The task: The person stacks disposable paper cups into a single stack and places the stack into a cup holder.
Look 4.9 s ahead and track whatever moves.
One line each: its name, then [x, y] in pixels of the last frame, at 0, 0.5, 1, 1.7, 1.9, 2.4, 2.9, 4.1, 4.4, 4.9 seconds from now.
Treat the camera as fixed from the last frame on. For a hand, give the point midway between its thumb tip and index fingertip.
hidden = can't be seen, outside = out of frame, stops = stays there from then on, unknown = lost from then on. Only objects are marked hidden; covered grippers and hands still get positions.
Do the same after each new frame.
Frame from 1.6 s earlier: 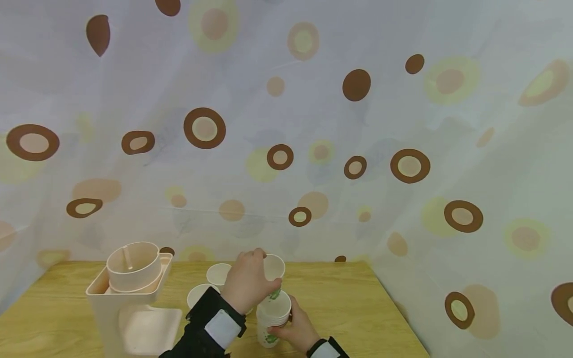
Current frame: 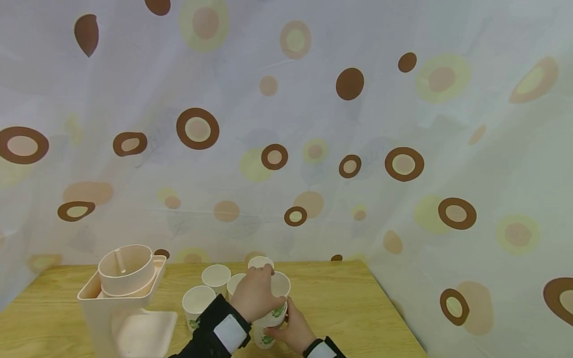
left hand: [286, 284] [286, 287] [286, 290] [286, 293] [286, 294] [285, 297] [284, 297] [212, 296] stops

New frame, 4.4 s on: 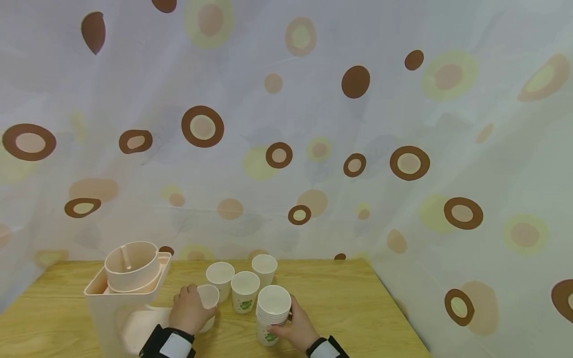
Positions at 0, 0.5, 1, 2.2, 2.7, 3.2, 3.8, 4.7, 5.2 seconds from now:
stack of white paper cups: [271, 319] [271, 319] [264, 322] [261, 321] [261, 323] [261, 326] [260, 329] stops
white paper cup with green logo: [208, 305] [207, 308] [210, 308] [261, 272] [268, 279] [269, 288] [269, 294] [270, 300] [269, 303]
left hand: [215, 295] [215, 297] [218, 295] [268, 260] [276, 266] [276, 276] [277, 282] [277, 289] [277, 292]

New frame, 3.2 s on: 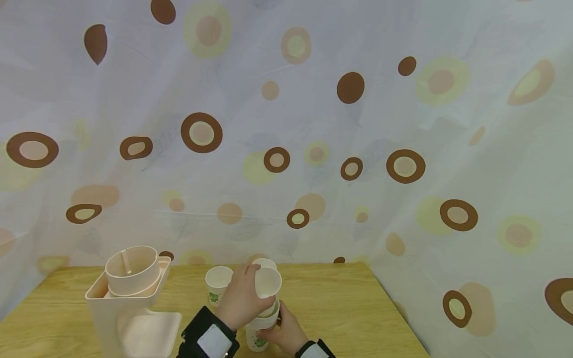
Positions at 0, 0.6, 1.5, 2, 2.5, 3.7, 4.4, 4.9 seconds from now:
white paper cup with green logo: [267, 290] [267, 296] [268, 302] [268, 305] [267, 307] [267, 306] [265, 306] [262, 305]
left hand: [274, 279] [275, 285] [276, 292] [275, 295] [275, 298] [274, 298] [270, 285] [254, 278]

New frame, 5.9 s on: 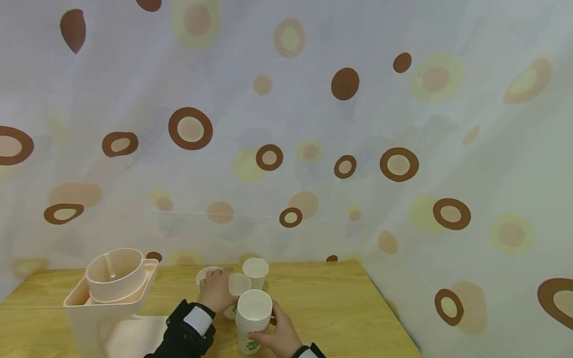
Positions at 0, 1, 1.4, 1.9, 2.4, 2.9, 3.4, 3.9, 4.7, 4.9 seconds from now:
white paper cup with green logo: [237, 292] [233, 270] [251, 275] [255, 287] [253, 295] [252, 300] [252, 300] [253, 303] stops
left hand: [246, 279] [243, 259] [258, 262] [266, 271] [263, 280] [261, 284] [261, 286] [262, 291] stops

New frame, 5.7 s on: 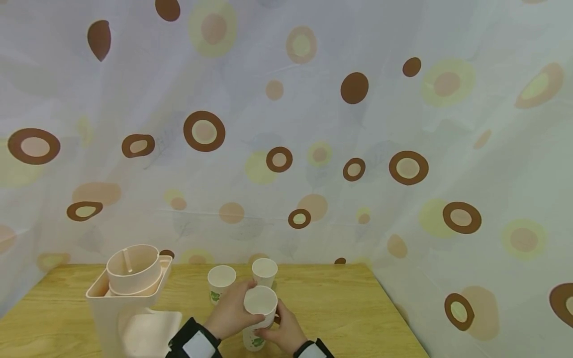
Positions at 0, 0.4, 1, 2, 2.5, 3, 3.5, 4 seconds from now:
white paper cup with green logo: [221, 282] [221, 282] [225, 282] [219, 290] [216, 298] [215, 297] [217, 292] [226, 282]
left hand: [269, 296] [254, 277] [231, 271] [227, 281] [225, 287] [226, 286] [229, 280] [237, 270]

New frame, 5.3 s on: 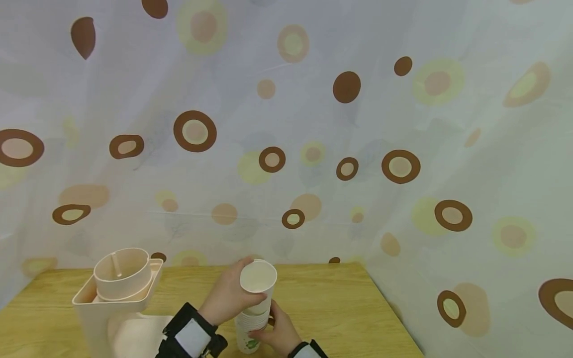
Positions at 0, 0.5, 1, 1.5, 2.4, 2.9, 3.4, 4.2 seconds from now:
stack of white paper cups: [252, 327] [251, 329] [251, 330] [251, 331] [250, 331] [251, 329] [252, 325] [246, 316]
white paper cup with green logo: [258, 284] [257, 293] [255, 296] [255, 299] [256, 302] [256, 303] [256, 305] [248, 298]
left hand: [270, 273] [268, 282] [266, 285] [266, 289] [266, 292] [266, 291] [266, 294] [259, 296]
right hand: [261, 308] [261, 308] [261, 307] [261, 307] [261, 307] [261, 307] [261, 307] [284, 285]

